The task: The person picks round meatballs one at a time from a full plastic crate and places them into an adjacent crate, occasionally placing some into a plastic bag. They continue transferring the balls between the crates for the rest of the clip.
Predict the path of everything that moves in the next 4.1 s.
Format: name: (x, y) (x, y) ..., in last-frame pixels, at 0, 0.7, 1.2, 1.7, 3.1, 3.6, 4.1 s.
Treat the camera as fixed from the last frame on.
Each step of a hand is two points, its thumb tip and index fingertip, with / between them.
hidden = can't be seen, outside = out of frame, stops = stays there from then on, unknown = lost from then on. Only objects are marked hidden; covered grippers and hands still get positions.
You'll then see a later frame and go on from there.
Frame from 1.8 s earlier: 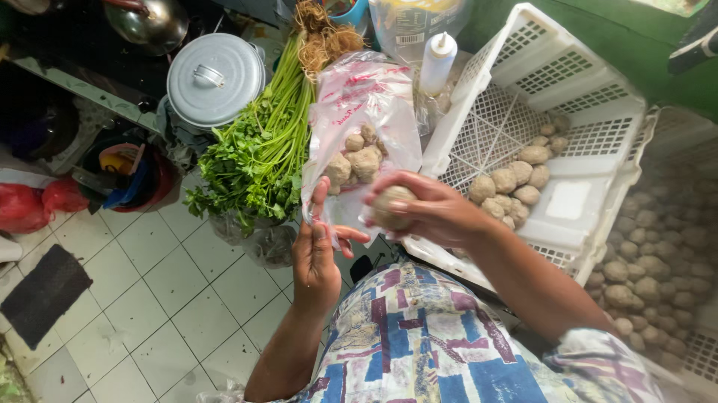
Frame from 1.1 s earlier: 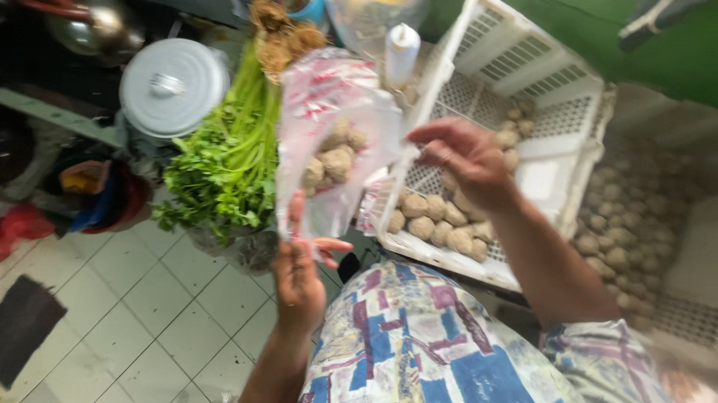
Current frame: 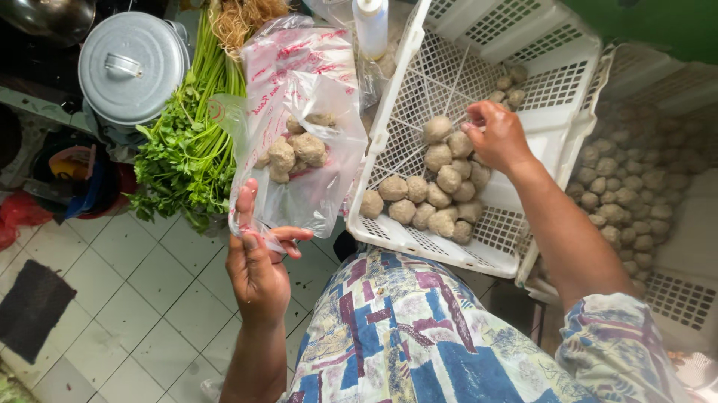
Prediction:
left hand: (246, 237)/(256, 199) (257, 231)/(263, 190) (272, 232)/(271, 188) (252, 235)/(262, 194) (266, 231)/(271, 190) (252, 236)/(282, 233) (274, 234)/(272, 193)
right hand: (464, 126)/(470, 110) (435, 167)/(427, 148) (353, 227)/(333, 199) (375, 180)/(359, 162) (309, 143)/(300, 121) (517, 74)/(534, 49) (454, 120)/(455, 94)

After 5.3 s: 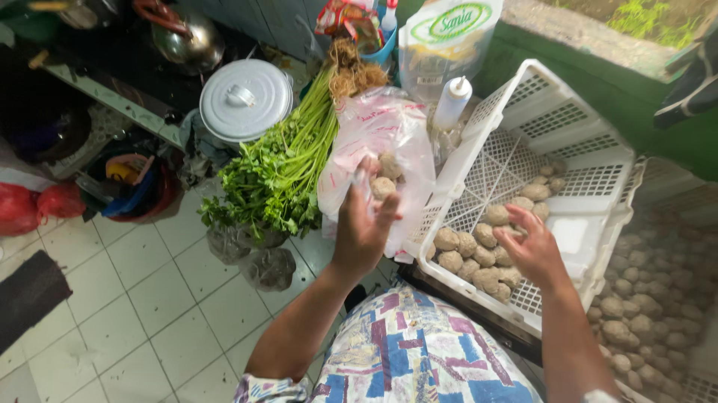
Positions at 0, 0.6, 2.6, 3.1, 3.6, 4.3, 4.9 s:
clear plastic bag with red print: (376, 179) (360, 167) outside outside (591, 5) hidden hidden
left hand: (394, 198)/(367, 158) (387, 116)/(376, 126) outside outside unknown
right hand: (496, 230)/(509, 207) (642, 333)/(660, 338) (620, 340)/(640, 342) (629, 350)/(645, 349) (637, 355)/(656, 355) (664, 352)/(686, 354) (629, 330)/(645, 315)

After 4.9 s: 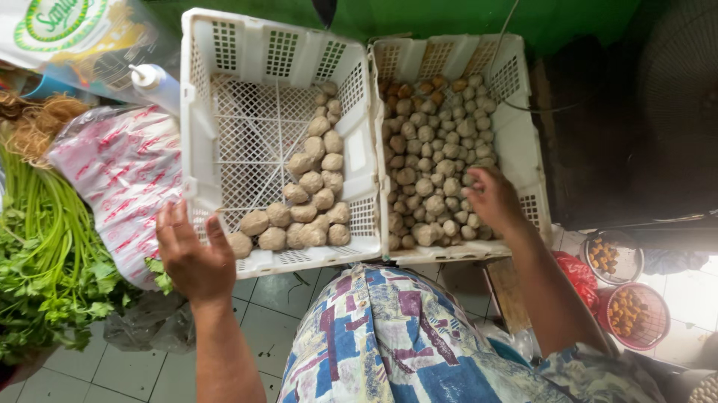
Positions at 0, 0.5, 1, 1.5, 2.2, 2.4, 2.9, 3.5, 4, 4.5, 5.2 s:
large meatball: hidden hidden hidden hidden hidden hidden hidden hidden (277, 184) (264, 175) (264, 175)
left hand: (213, 213)/(182, 200) (210, 217)/(181, 204) (224, 211)/(201, 194) (241, 207)/(215, 189) (235, 209)/(212, 192) (237, 220)/(210, 200) (234, 222)/(205, 205) (240, 214)/(215, 200) (236, 215)/(216, 201) (223, 219)/(206, 210) (218, 221)/(198, 215)
right hand: (464, 190)/(469, 170) (452, 193)/(437, 168) (453, 183)/(447, 161) (432, 156)/(423, 140) (342, 151)/(337, 141) (444, 141)/(444, 128) (484, 218)/(492, 209) (328, 227)/(321, 210) (287, 187)/(274, 174) (355, 177)/(355, 156) (448, 148)/(447, 133)

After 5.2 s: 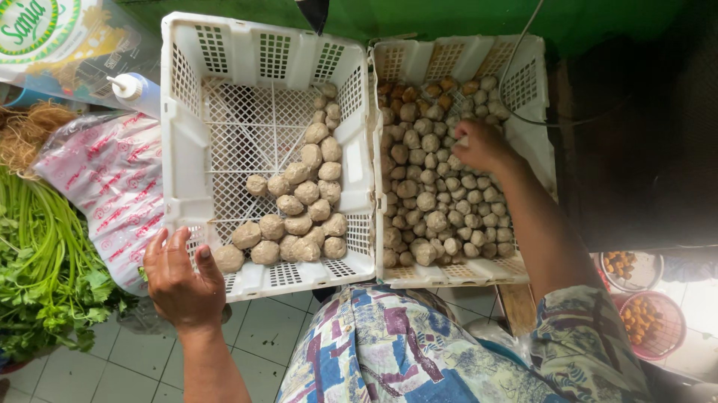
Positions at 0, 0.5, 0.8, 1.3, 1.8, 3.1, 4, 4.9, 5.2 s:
round meatball: hidden (437, 150) (449, 138) (446, 120) (432, 109) (292, 119) (295, 135) hidden hidden
left hand: (204, 242)/(186, 230) (210, 237)/(188, 225) (216, 235)/(193, 223) (217, 231)/(196, 221) (215, 233)/(195, 225) (224, 236)/(202, 228) (223, 235)/(201, 229) (206, 235)/(191, 231) (197, 242)/(183, 241)
right hand: (457, 152)/(457, 135) (440, 161)/(435, 143) (442, 146)/(445, 131) (439, 121)/(447, 105) (428, 112)/(435, 88) (418, 77)/(423, 64) (295, 122)/(306, 97) (479, 155)/(484, 139) (443, 189)/(441, 176)

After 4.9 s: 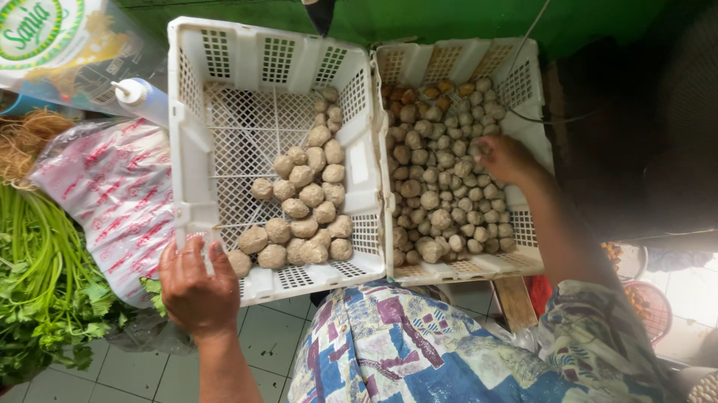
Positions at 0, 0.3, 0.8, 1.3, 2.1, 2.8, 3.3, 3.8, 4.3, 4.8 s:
round meatball: hidden hidden hidden hidden (403, 125) (310, 109) stops
left hand: (213, 241)/(196, 238) (204, 249)/(187, 248) (205, 250)/(189, 251) (220, 235)/(200, 233) (241, 228)/(219, 223) (231, 231)/(210, 226) (221, 238)/(203, 233) stops
right hand: (475, 155)/(479, 140) (442, 189)/(439, 176) (466, 162)/(466, 141) (431, 158)/(433, 149) (406, 126)/(395, 111) (417, 82)/(417, 65) (414, 125)/(403, 103) (416, 130)/(400, 114) (416, 204)/(404, 178) (435, 252)/(424, 239)

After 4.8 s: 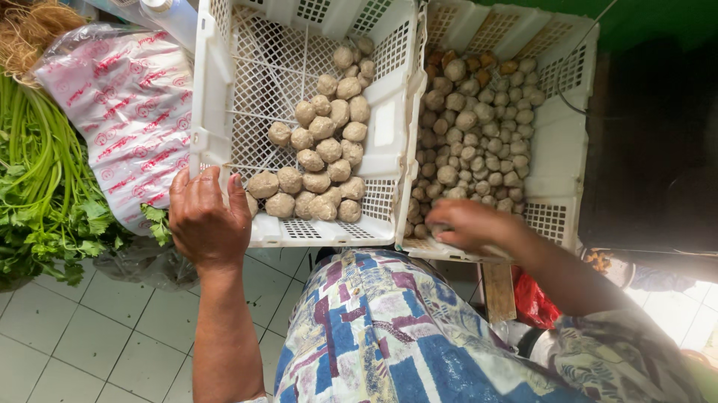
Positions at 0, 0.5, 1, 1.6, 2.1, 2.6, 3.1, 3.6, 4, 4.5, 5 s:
round meatball: hidden hidden hidden hidden hidden (440, 224) (460, 113) (460, 118) hidden hidden hidden
right hand: (440, 231)/(432, 217) (451, 156)/(460, 134) (447, 182)/(446, 163) (422, 216)/(412, 200) (445, 231)/(438, 215) (431, 230)/(432, 220) (463, 121)/(470, 106) (450, 216)/(445, 197) (434, 135)/(442, 109) (488, 238)/(497, 219) (487, 224)/(500, 206)

